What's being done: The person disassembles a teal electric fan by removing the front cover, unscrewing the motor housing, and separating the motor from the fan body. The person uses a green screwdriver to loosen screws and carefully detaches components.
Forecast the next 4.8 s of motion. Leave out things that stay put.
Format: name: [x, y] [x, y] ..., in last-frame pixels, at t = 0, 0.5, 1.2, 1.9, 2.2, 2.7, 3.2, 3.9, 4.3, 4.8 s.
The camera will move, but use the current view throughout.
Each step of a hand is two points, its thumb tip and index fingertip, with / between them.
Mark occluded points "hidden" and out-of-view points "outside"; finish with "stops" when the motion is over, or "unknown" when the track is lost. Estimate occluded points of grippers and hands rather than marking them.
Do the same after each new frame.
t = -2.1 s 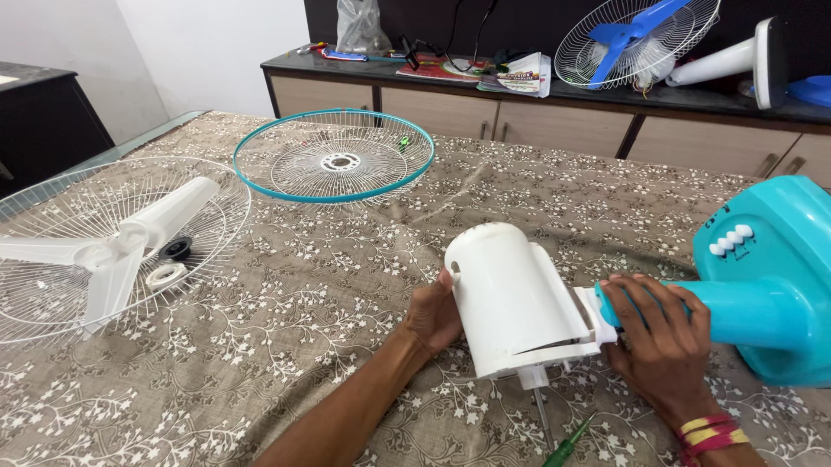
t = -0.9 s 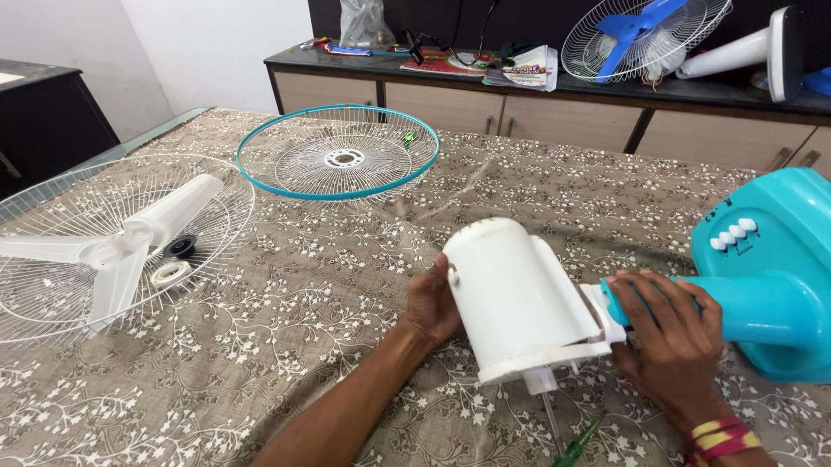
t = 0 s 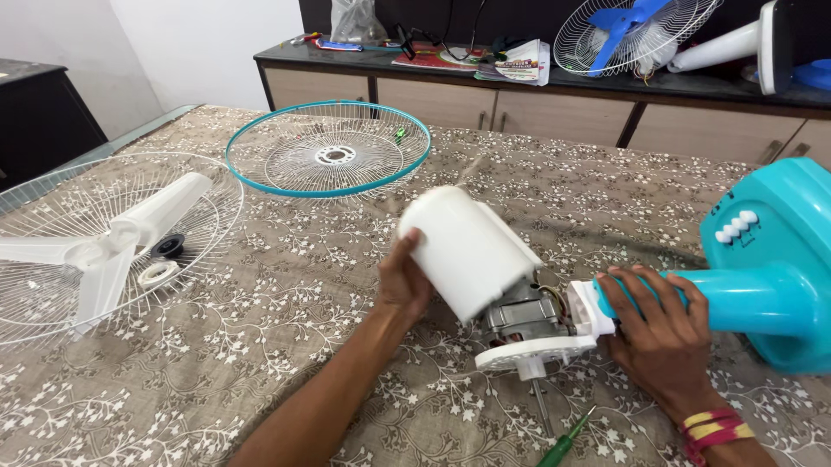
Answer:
teal fan body with motor: [708, 301] [710, 305] [704, 289] [695, 272] [692, 270] stops
white plastic motor cover: [467, 252] [377, 221] [363, 224] stops
green screwdriver: [565, 444] [565, 444] [565, 444] [565, 444] [565, 444] [560, 460] [614, 367] [600, 386] [602, 384] [612, 374]
left hand: [418, 239]/[415, 219] [347, 209]/[325, 219] [477, 256]/[488, 247] [516, 347]/[528, 276] [516, 331]/[529, 277] [506, 312]/[500, 264] [509, 309]/[505, 266] [527, 317]/[501, 269] stops
right hand: [612, 328]/[604, 277] [613, 325]/[602, 277] [608, 321]/[592, 271] [602, 316]/[586, 262] [618, 303]/[620, 288] outside/[559, 443] [616, 393]/[596, 362] [588, 392]/[592, 373] [584, 386]/[590, 365] [603, 396]/[592, 377]

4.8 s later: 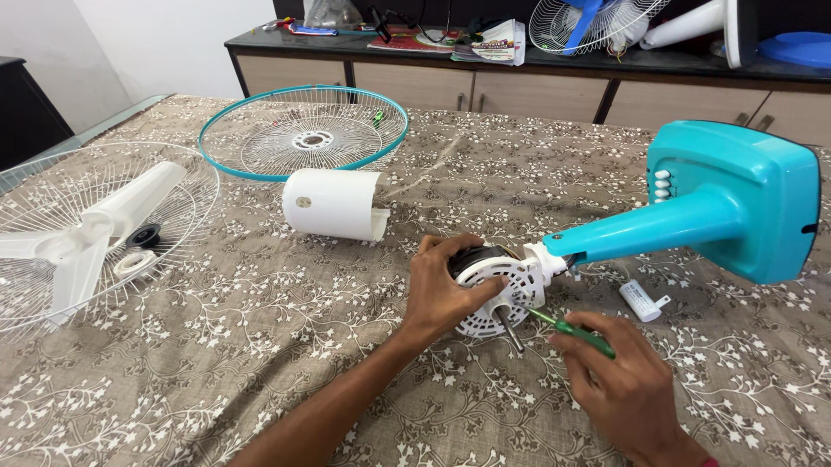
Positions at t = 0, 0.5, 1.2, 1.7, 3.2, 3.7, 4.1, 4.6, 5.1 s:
green screwdriver: [573, 332] [580, 319] [571, 324] [567, 325] [560, 337] [573, 331] [561, 324] [560, 333] [542, 330]
left hand: [498, 289]/[475, 248] [499, 289]/[477, 248] [500, 288]/[478, 250] [499, 289]/[479, 247] [500, 289]/[477, 248] [501, 290]/[481, 249] [502, 290]/[507, 259] [502, 295]/[515, 264] [492, 272]/[517, 258]
right hand: [569, 356]/[557, 338] [588, 338]/[570, 321] [575, 346]/[559, 325] [571, 351]/[553, 325] [549, 341]/[564, 303] [567, 347]/[562, 334] [556, 333]/[564, 318] [545, 351]/[549, 328] [553, 364]/[549, 340]

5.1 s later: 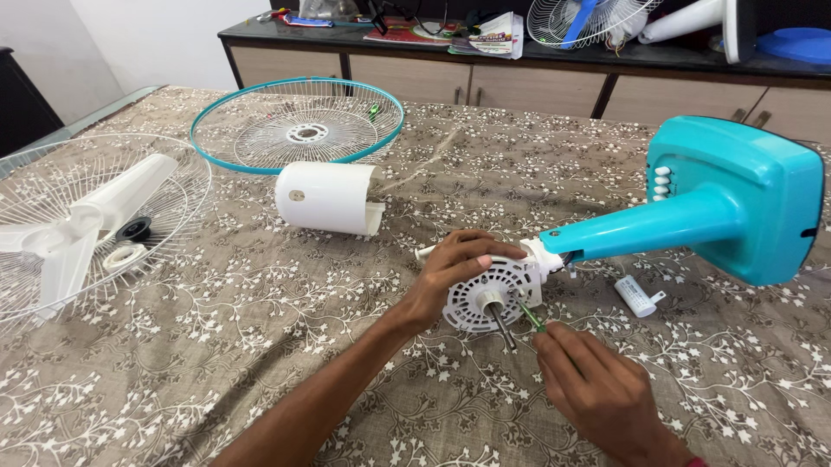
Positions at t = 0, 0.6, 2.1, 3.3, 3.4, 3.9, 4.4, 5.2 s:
green screwdriver: [539, 326] [530, 339] hidden hidden hidden hidden hidden [524, 338]
left hand: [488, 268]/[514, 254] [496, 254]/[513, 249] [503, 277]/[481, 242] [516, 273]/[479, 238] [512, 275]/[477, 240] [512, 275]/[477, 239] [512, 275]/[474, 240] [479, 295]/[476, 239]
right hand: [548, 360]/[545, 336] [532, 333]/[541, 316] [514, 298]/[525, 288] [514, 298]/[524, 284] [515, 297]/[525, 284] [519, 300]/[522, 283] [517, 297]/[518, 285] [516, 307]/[513, 287]

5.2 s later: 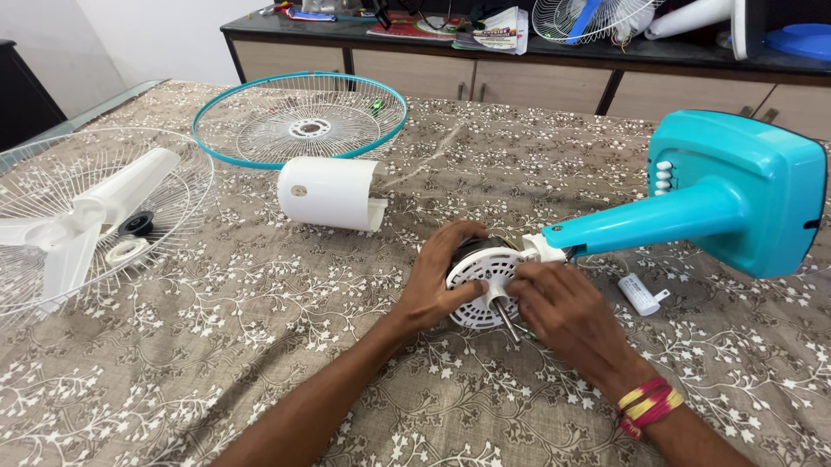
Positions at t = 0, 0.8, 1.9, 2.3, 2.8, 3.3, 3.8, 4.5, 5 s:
green screwdriver: [528, 335] [590, 329] [525, 321] [526, 317] [525, 313] [518, 305] [520, 305] [525, 312] [511, 298]
right hand: [520, 304]/[517, 283] [578, 333]/[592, 319] [518, 329]/[531, 317] [511, 319]/[533, 314] [514, 319]/[533, 320] [516, 324]/[529, 296] [514, 316]/[514, 285] [534, 342]/[506, 286] [525, 331]/[507, 298]

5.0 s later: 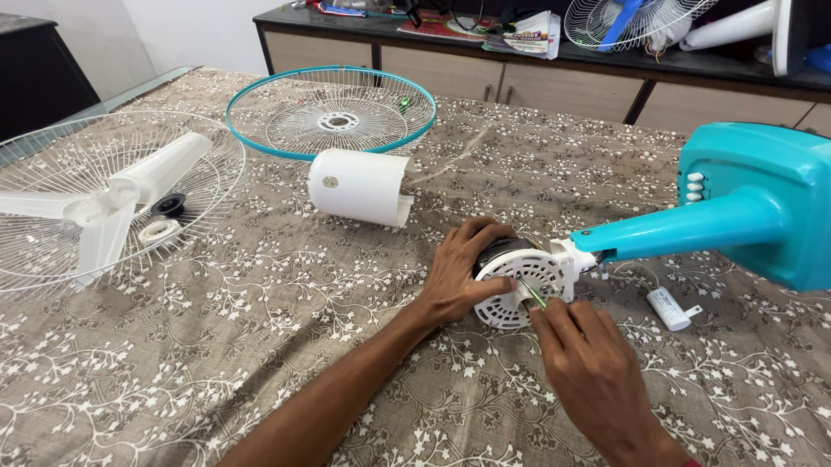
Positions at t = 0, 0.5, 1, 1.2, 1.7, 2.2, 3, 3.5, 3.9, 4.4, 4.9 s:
teal fan body with motor: [675, 230] [674, 225] [673, 224] [672, 225] [671, 225] [672, 224] [670, 225] [669, 224] [647, 189] [632, 159] [620, 161]
green screwdriver: [541, 302] [551, 303] [546, 302] [559, 310] [557, 304] [545, 302] [549, 307] [551, 308] [565, 253] [538, 171] [501, 148]
left hand: [510, 293]/[506, 239] [508, 291]/[507, 236] [511, 291]/[504, 236] [510, 294]/[505, 238] [508, 294]/[505, 239] [509, 294]/[506, 238] [509, 291]/[505, 236] [514, 287]/[507, 237] [503, 239]/[490, 218] [488, 203]/[486, 226] [487, 197]/[498, 193]
right hand: [553, 336]/[537, 302] [559, 322]/[567, 299] [561, 336]/[559, 298] [570, 346]/[554, 290] [570, 335]/[574, 290] [564, 337]/[554, 318] [561, 343]/[562, 333] [561, 336]/[558, 314] [543, 262]/[555, 242] [515, 170]/[536, 140] [483, 152]/[495, 108]

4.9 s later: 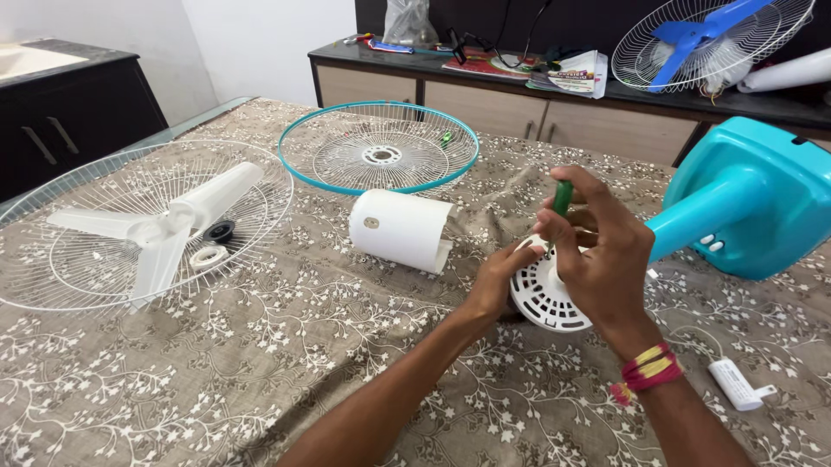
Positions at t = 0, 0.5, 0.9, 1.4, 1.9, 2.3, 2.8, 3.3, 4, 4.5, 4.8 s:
teal fan body with motor: [682, 223] [681, 217] [682, 212] [681, 207] stops
left hand: [533, 250]/[543, 244] [527, 248]/[538, 261] [526, 242]/[536, 255] stops
right hand: [537, 212]/[555, 170] [540, 205]/[557, 164] [567, 195]/[563, 169] [553, 205]/[575, 161] [554, 205]/[572, 167] [543, 210]/[564, 168] [563, 206]/[559, 166] [541, 211]/[561, 166] [555, 209]/[556, 168] [554, 208]/[565, 158] [550, 210]/[563, 158]

